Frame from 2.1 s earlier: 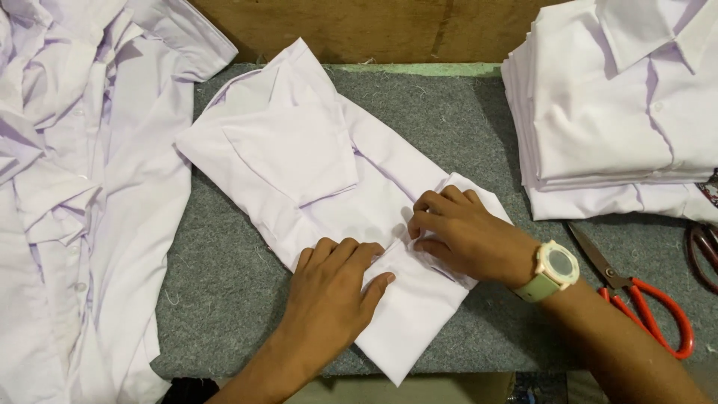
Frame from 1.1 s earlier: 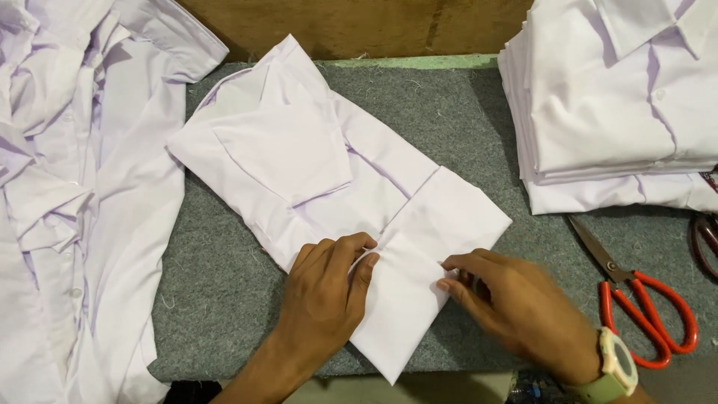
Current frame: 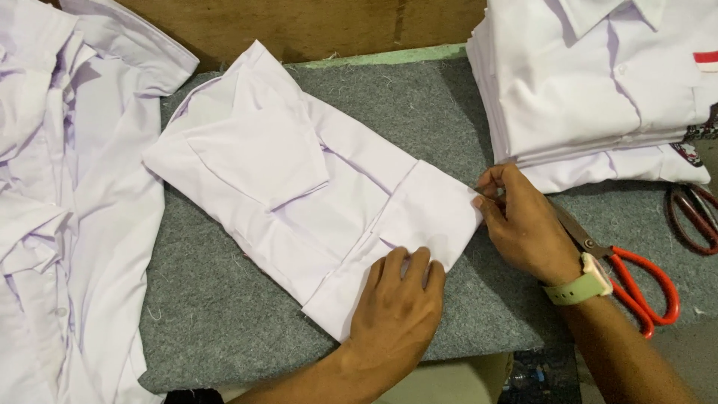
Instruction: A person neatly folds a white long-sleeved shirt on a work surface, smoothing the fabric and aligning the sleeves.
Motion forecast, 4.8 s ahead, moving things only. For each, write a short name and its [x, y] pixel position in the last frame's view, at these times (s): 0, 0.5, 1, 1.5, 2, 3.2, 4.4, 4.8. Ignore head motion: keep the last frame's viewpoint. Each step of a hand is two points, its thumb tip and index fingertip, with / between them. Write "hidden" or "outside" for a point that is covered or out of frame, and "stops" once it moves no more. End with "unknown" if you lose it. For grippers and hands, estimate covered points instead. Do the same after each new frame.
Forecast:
left hand: [423, 274]/[428, 274] [405, 273]/[387, 232] [361, 247]/[363, 244] [362, 242]/[354, 225] [437, 375]/[423, 294] [374, 354]/[389, 313] [347, 331]/[345, 281] [357, 339]/[342, 292]
right hand: [479, 200]/[481, 185] [443, 241]/[438, 221] [409, 281]/[416, 261] [419, 273]/[422, 258] [414, 229]/[405, 193] [455, 223]/[448, 198] [472, 185]/[471, 188] [482, 180]/[485, 181]

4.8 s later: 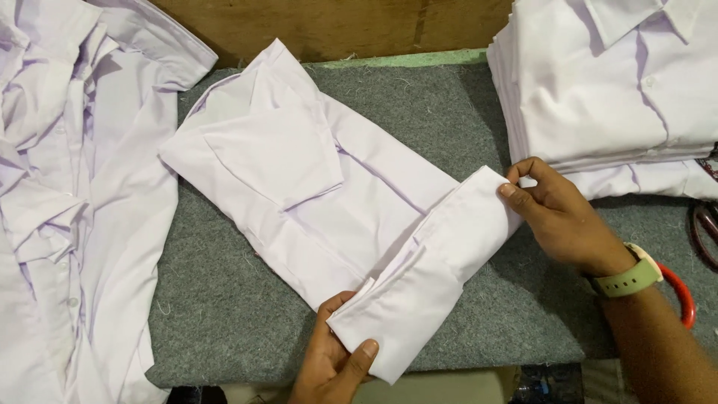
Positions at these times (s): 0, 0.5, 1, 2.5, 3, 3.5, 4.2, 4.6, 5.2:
white collared shirt with black badge: [339, 210] [336, 213] [334, 210] [336, 210] [347, 220] [289, 187] [269, 150] [238, 148] [255, 142]
left hand: [371, 343]/[356, 295] [385, 369]/[385, 331] [365, 352]/[345, 293] [403, 364]/[420, 331] [404, 394]/[417, 356] [210, 268]/[247, 244] [148, 141]/[170, 151] [143, 135]/[160, 144] [146, 142]/[139, 138]
right hand: [503, 187]/[507, 189] [495, 203]/[480, 189] [487, 202]/[467, 186] [426, 262]/[405, 210] [535, 254]/[495, 225] [450, 77]/[439, 78] [279, 37]/[287, 44] [203, 77]/[194, 69] [222, 257]/[208, 217]

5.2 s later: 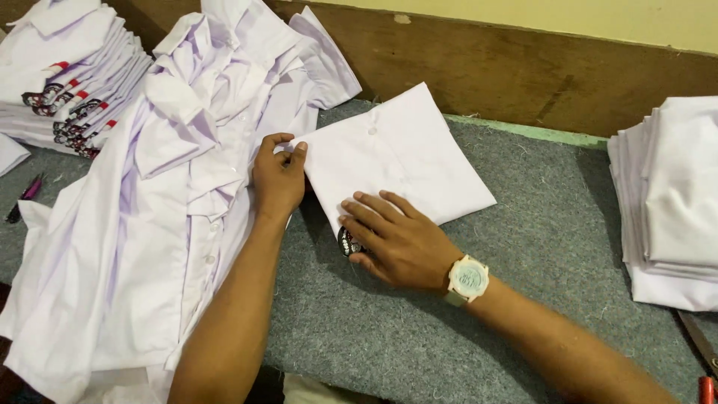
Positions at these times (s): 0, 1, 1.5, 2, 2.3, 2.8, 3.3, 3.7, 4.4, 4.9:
white collared shirt with black badge: [393, 168] [393, 174] [393, 176] [387, 173] [395, 177] [396, 182] [393, 181] [395, 184] [457, 105] [463, 227]
left hand: [299, 145]/[292, 140] [352, 262]/[343, 290] [354, 267]/[348, 290] [352, 260]/[352, 269] [354, 265]/[356, 277] [337, 256]/[335, 255] [313, 144]/[307, 150] [316, 148]/[308, 153] [346, 128]/[351, 114] [387, 298]/[390, 263]
right hand: [348, 259]/[341, 220] [296, 144]/[301, 141] [283, 153]/[305, 158] [471, 138]/[470, 159] [483, 176]/[491, 195] [484, 181]/[493, 164] [385, 258]/[379, 218] [443, 113]/[452, 106] [568, 109]/[569, 92] [537, 309]/[538, 261]

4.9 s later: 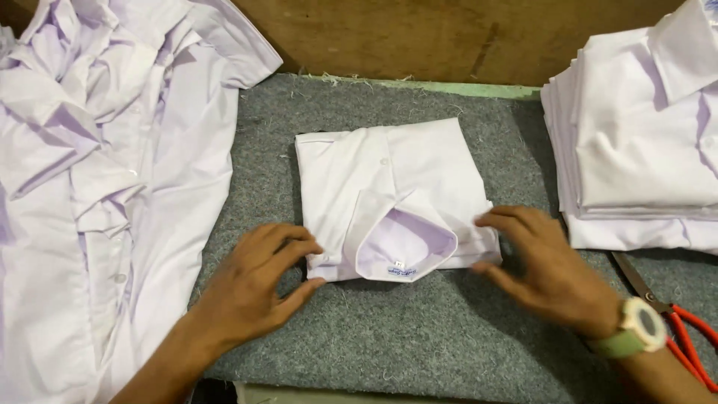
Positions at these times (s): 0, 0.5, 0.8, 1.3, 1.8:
left hand: [322, 287]/[321, 250] [341, 274]/[342, 253] [320, 272]/[319, 257] [307, 283]/[303, 274] [42, 346]/[47, 345]
right hand: [477, 273]/[475, 224] [456, 267]/[451, 242] [420, 277]/[414, 270] [435, 289]/[429, 266] [437, 303]/[427, 279]

